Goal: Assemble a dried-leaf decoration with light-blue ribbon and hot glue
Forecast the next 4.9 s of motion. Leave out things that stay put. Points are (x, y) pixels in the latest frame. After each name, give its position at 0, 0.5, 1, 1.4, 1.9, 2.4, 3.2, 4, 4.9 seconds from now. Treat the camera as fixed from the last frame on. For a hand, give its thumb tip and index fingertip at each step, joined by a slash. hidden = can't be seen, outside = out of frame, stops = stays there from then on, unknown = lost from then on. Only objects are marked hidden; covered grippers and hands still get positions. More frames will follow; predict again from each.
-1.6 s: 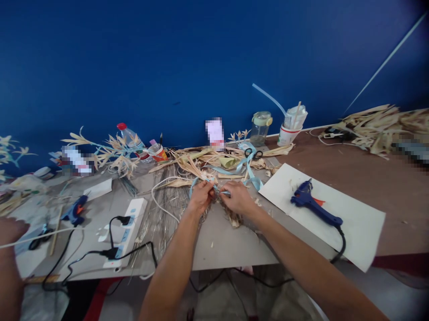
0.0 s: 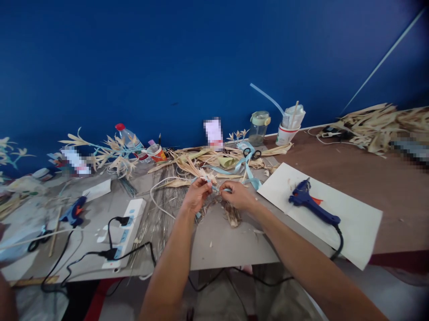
left hand: (214, 184)/(209, 182) (214, 183)/(211, 184) (214, 182)/(209, 185) (215, 183)/(210, 183) (215, 182)/(212, 183) (215, 181)/(211, 182) (216, 183)/(213, 182) stops

